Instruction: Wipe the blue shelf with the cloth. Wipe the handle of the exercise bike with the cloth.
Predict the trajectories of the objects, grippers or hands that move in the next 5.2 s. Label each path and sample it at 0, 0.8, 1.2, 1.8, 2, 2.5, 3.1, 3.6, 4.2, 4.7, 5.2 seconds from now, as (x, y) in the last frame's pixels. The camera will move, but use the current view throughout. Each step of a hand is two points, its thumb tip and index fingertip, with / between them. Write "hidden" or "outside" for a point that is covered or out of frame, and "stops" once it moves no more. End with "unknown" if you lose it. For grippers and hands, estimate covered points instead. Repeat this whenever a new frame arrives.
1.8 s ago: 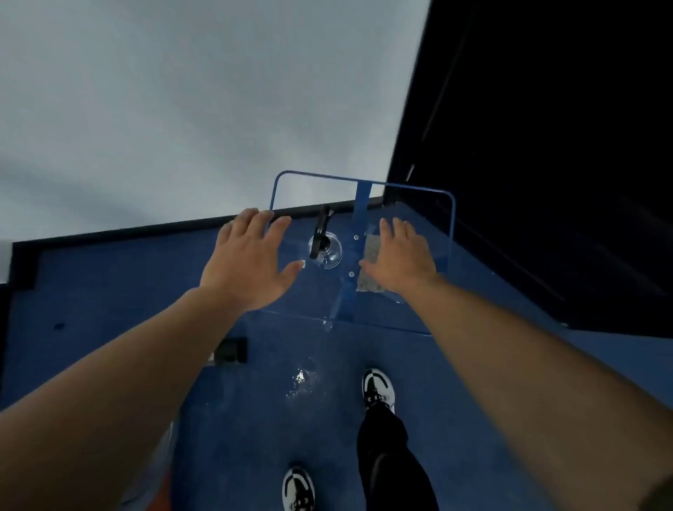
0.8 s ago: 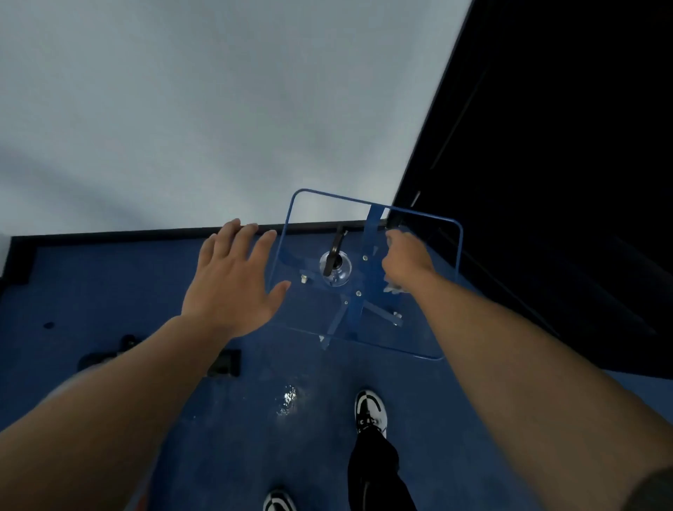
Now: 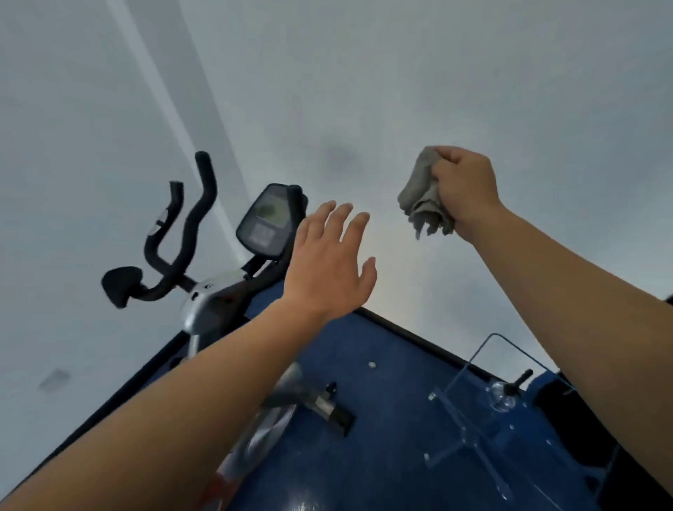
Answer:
grey cloth: (424, 195) (263, 326) (262, 325) (249, 326) (252, 324) (265, 330) hidden hidden hidden hidden (313, 280)
left hand: (370, 258)/(359, 216) (207, 316)/(188, 291) (192, 309)/(169, 297) (213, 291)/(199, 282) (215, 291)/(203, 282) (214, 292)/(209, 278) (212, 294)/(213, 276) (252, 354)/(254, 323) (235, 352)/(237, 338) stops
right hand: (434, 173)/(417, 165) (280, 334)/(259, 306) (282, 335)/(266, 312) (252, 323)/(250, 326) (249, 322)/(254, 317) (265, 339)/(269, 341) (268, 341)/(283, 330) (301, 292)/(322, 294) (250, 314)/(256, 326) (294, 342)/(294, 329) (314, 277)/(323, 274)

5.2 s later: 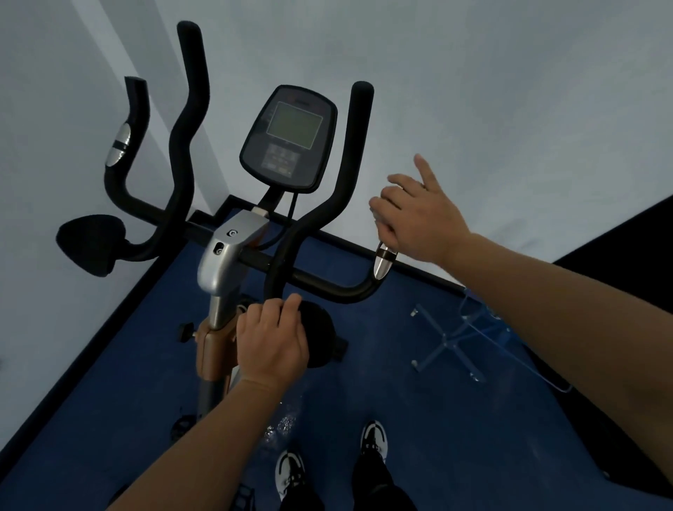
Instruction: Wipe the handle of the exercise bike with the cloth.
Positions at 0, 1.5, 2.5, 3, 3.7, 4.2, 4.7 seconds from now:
grey cloth: (377, 215) (395, 229) (328, 291) (330, 287) (319, 259) hidden hidden
left hand: (294, 313)/(290, 296) (293, 314)/(287, 297) (294, 311)/(290, 296) (294, 313)/(290, 295) (211, 239)/(177, 201) (110, 207)/(72, 188) (82, 205)/(88, 231)
right hand: (384, 212)/(386, 206) (433, 195)/(383, 202) (333, 268)/(309, 270) (337, 270)/(310, 275) (324, 214)/(318, 213) (224, 254)/(251, 224) (249, 261)/(268, 257)

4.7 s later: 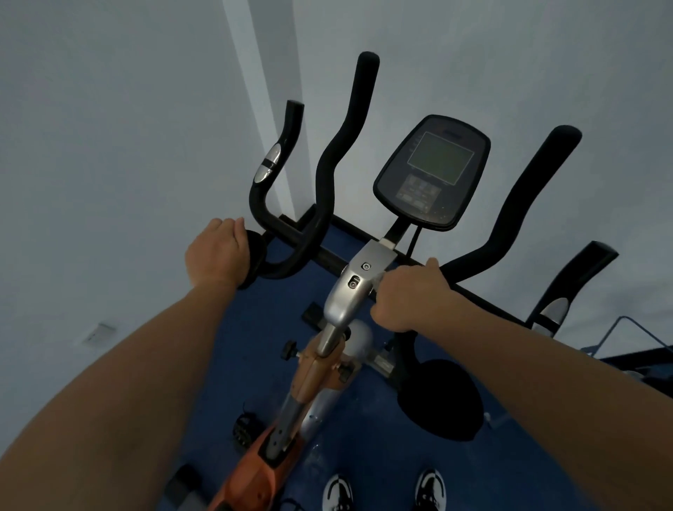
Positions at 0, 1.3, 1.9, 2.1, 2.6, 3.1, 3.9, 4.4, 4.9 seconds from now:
grey cloth: hidden (375, 293) (355, 224) (321, 232) (324, 252) (322, 253) (328, 267) (321, 252) (332, 272)
right hand: (380, 300)/(395, 296) (370, 303)/(389, 293) (336, 233)/(351, 216) (307, 249)/(335, 239) (311, 260)/(333, 261) (318, 265)/(337, 275) (303, 272)/(325, 274) (309, 262)/(332, 267) (304, 281)/(323, 272)

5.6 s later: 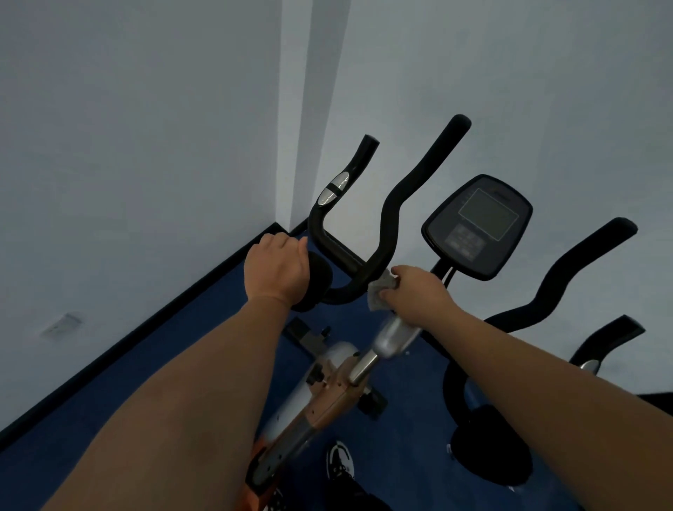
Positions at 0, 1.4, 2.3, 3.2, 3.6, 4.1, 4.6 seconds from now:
grey cloth: (381, 292) (327, 251) (334, 200) (330, 199) (364, 137) (375, 139) (329, 195)
left hand: (298, 239)/(290, 263) (279, 239)/(290, 259) (280, 231)/(286, 265) stops
right hand: (383, 290)/(390, 288) (340, 268)/(339, 245) (340, 159)/(335, 180) (322, 182)/(328, 184) (355, 141)/(375, 111) (337, 165)/(338, 161) (293, 232)/(305, 234)

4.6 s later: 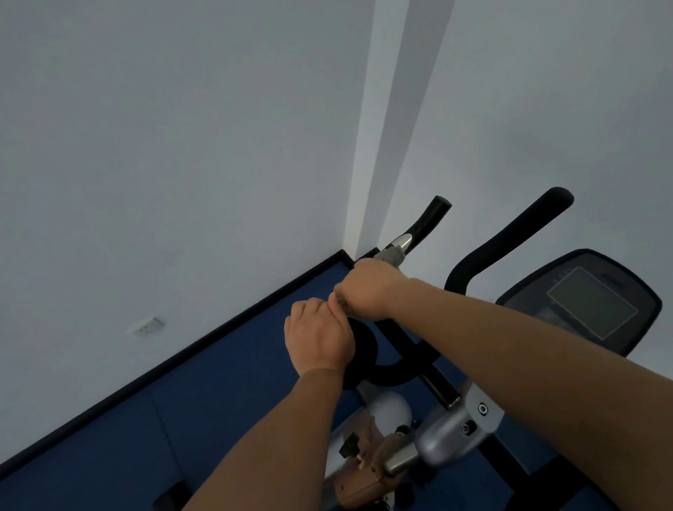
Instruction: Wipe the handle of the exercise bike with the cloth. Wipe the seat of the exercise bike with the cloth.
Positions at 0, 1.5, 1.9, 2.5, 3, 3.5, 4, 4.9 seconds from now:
grey cloth: (387, 258) (378, 290) (381, 305) (240, 388) outside outside outside outside
left hand: (328, 296)/(331, 326) (329, 297)/(331, 328) (332, 301)/(330, 308) (118, 401)/(101, 386) outside outside outside outside
right hand: (343, 295)/(356, 297) (402, 244)/(373, 267) (407, 268)/(389, 285) (224, 360)/(226, 353) outside outside outside outside

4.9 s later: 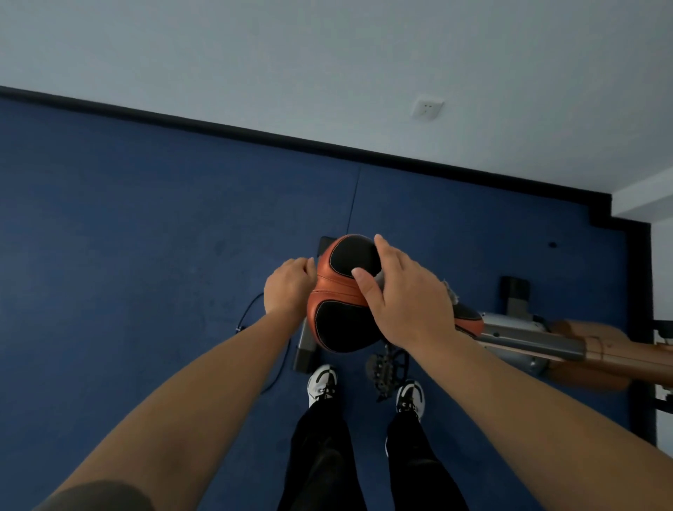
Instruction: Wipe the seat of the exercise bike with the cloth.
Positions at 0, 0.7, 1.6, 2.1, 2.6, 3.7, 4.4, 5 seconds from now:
grey cloth: (381, 279) (357, 276) (370, 297) (379, 263) (396, 297) (369, 236) (430, 318) (486, 393)
left hand: (307, 263)/(310, 281) (318, 267)/(308, 239) (318, 259)/(301, 243) (312, 252)/(285, 246) (292, 245)/(301, 267) (293, 244)/(296, 261) (293, 243)/(294, 256) (305, 239)/(299, 263)
right hand: (358, 267)/(382, 235) (337, 272)/(361, 233) (346, 290)/(373, 246) (309, 275)/(329, 232) (344, 286)/(371, 243) (292, 262)/(305, 248) (386, 317)/(400, 271) (504, 328)/(478, 361)

